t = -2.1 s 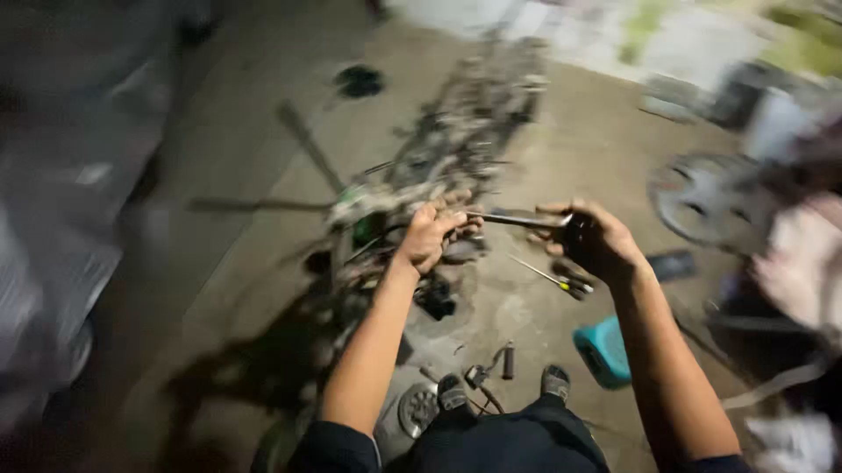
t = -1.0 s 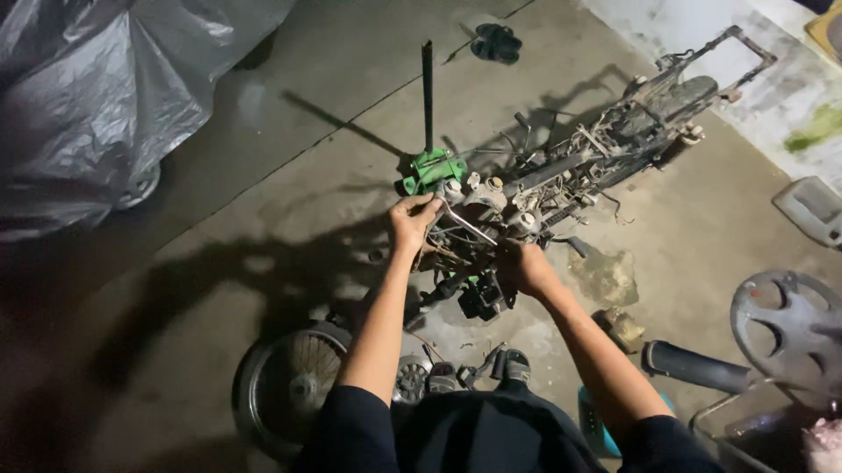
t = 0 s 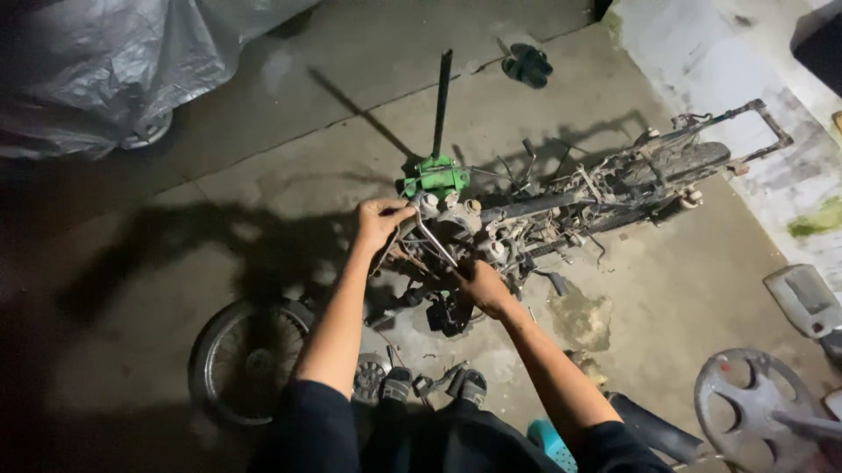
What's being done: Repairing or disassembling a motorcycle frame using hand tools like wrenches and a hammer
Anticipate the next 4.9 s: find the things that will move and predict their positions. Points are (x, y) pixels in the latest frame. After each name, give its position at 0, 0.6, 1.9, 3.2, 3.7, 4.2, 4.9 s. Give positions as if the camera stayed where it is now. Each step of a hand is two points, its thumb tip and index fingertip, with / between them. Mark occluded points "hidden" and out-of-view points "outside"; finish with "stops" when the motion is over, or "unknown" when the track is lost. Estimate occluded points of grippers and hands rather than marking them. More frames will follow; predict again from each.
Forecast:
silver offset ring wrench: (441, 248) (425, 237) (450, 229) (458, 201) (410, 175) (430, 215) (446, 247)
left hand: (416, 208)/(406, 200) (421, 197)/(413, 182) (451, 226)/(404, 195) (420, 229)/(420, 222) (419, 202)/(413, 207) (388, 229)/(392, 227) (418, 207)/(419, 203)
right hand: (451, 273)/(454, 274) (426, 223)/(435, 235) (468, 230)/(474, 253) (511, 133)/(504, 155) (367, 89)/(399, 127) (426, 150)/(446, 188) (473, 253)/(473, 269)

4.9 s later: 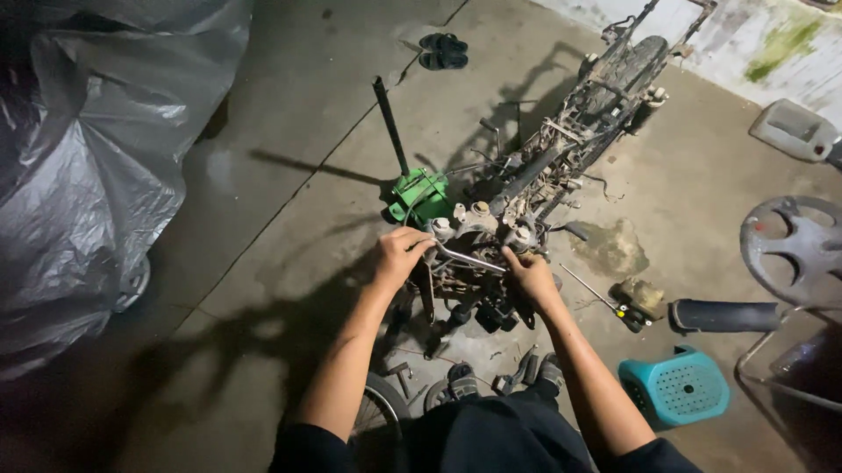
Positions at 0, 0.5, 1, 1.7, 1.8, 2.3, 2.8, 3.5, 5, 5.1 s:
silver offset ring wrench: (476, 261) (473, 266) (479, 250) (465, 240) (453, 240) (449, 277) (439, 277) (472, 270) (444, 281) (441, 279)
right hand: (501, 253)/(507, 267) (488, 275)/(498, 282) (502, 258)/(509, 261) (487, 213)/(483, 221) (479, 216)/(478, 222) (452, 299)/(453, 307) (437, 289)/(434, 295) (487, 287)/(494, 292) (446, 298)/(446, 297) (443, 298)/(443, 298)

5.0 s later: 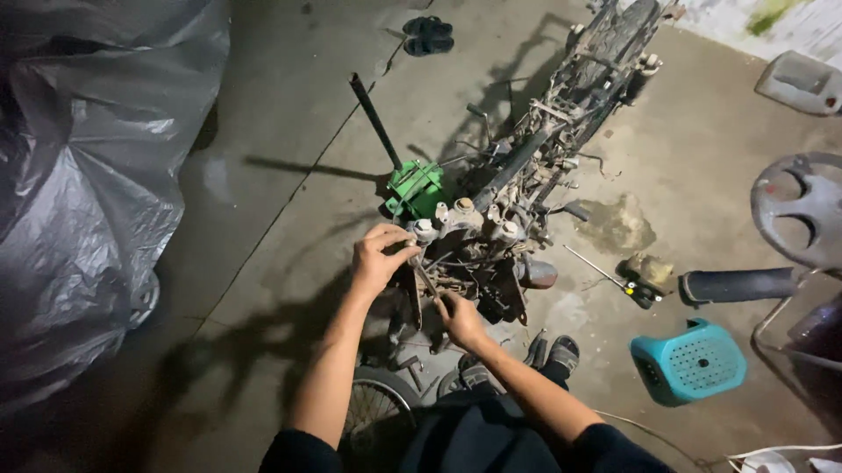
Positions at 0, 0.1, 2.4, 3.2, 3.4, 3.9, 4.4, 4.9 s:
silver offset ring wrench: (429, 282) (426, 281) (273, 229) (388, 210) (383, 217) (402, 223) (375, 269) (378, 267)
left hand: (418, 248)/(413, 238) (420, 247)/(413, 235) (231, 201)/(251, 201) (394, 182)/(406, 221) (381, 189)/(398, 220) (411, 191)/(416, 208) (335, 265)/(348, 271) (332, 282)/(358, 271)
right hand: (434, 298)/(435, 296) (432, 298)/(433, 297) (499, 254)/(501, 261) (491, 264)/(498, 267) (487, 265)/(495, 265) (485, 272)/(497, 274) (494, 270)/(505, 268) (492, 259)/(499, 261)

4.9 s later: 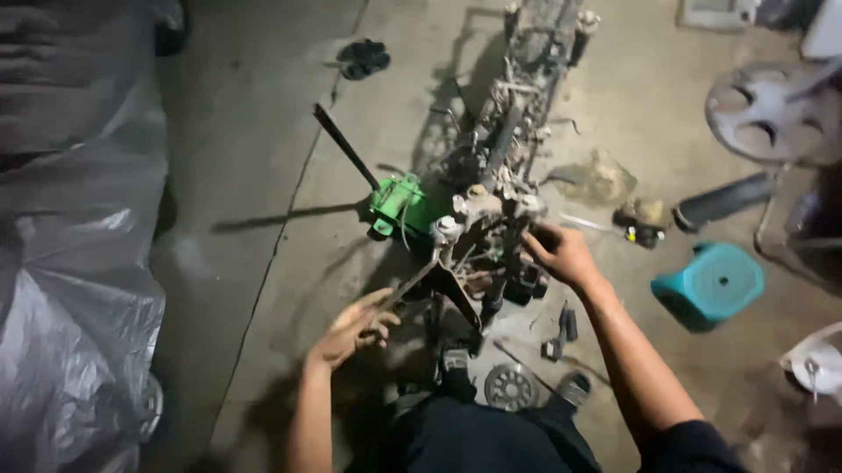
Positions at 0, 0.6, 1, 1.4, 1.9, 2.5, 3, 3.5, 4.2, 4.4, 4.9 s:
silver offset ring wrench: (407, 286) (411, 292) (403, 244) (422, 228) (416, 286) (395, 262) (436, 207) (433, 287) (399, 252) (422, 233) (411, 276)
left hand: (367, 316)/(386, 298) (392, 311)/(396, 305) (395, 243)/(391, 240) (414, 211)/(405, 207) (392, 317)/(393, 309) (382, 268)/(367, 274) (439, 190)/(431, 177) (429, 316)/(425, 304) (394, 260)/(390, 257) (414, 220)/(413, 223) (397, 295)/(400, 291)
right hand: (521, 240)/(528, 241) (445, 263)/(441, 252) (440, 250)/(444, 241) (442, 244)/(449, 235) (441, 249)/(447, 238) (445, 252)/(449, 246) (442, 244)/(447, 242) (439, 255)/(439, 239) (440, 249)/(446, 240) (440, 245)/(448, 239) (438, 246)/(445, 234)

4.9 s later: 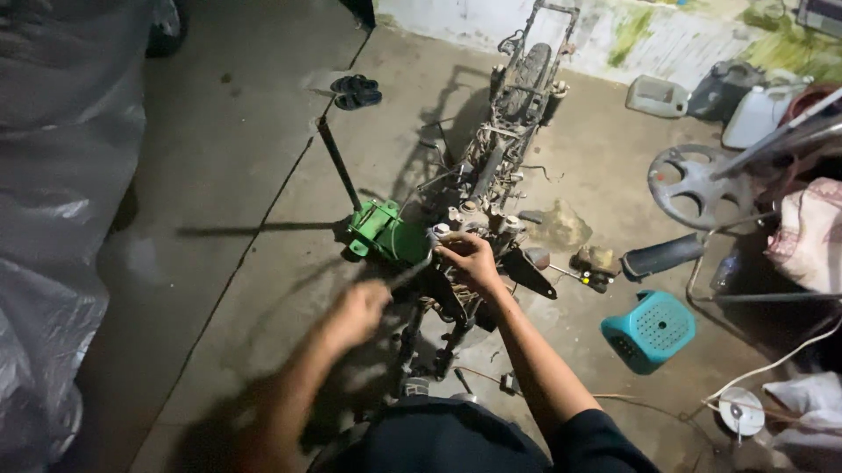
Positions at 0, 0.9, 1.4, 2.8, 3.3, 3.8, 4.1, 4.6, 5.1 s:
silver offset ring wrench: (404, 276) (407, 244) (407, 272) (434, 225) (403, 231) (426, 297) (411, 272) (415, 226) (417, 233)
left hand: (392, 291)/(392, 289) (402, 237)/(396, 240) (385, 299)/(388, 288) (428, 196)/(425, 198) (401, 234)/(388, 223) (418, 322)/(417, 316) (397, 283)/(391, 283) (412, 208)/(406, 208) (418, 215)/(409, 218)

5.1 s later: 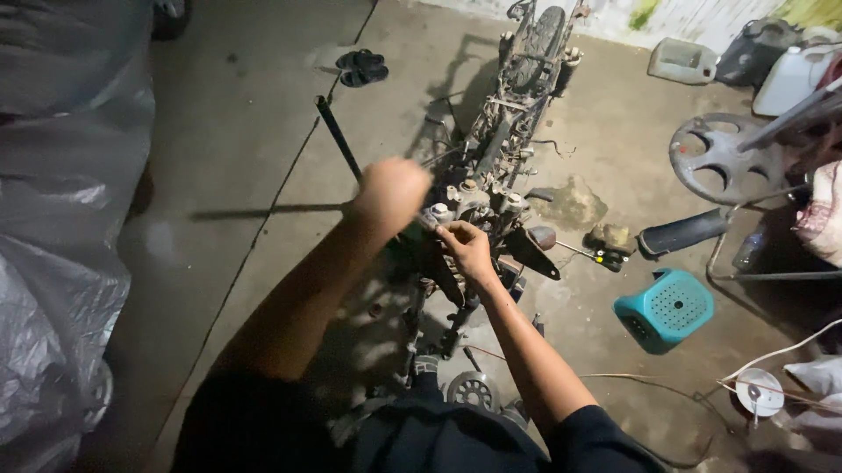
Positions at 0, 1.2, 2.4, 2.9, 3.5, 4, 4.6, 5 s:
silver offset ring wrench: (416, 214) (372, 250) (412, 175) (414, 178) (415, 176) stops
left hand: (415, 196)/(406, 198) (378, 275)/(374, 278) (430, 213)/(412, 210) stops

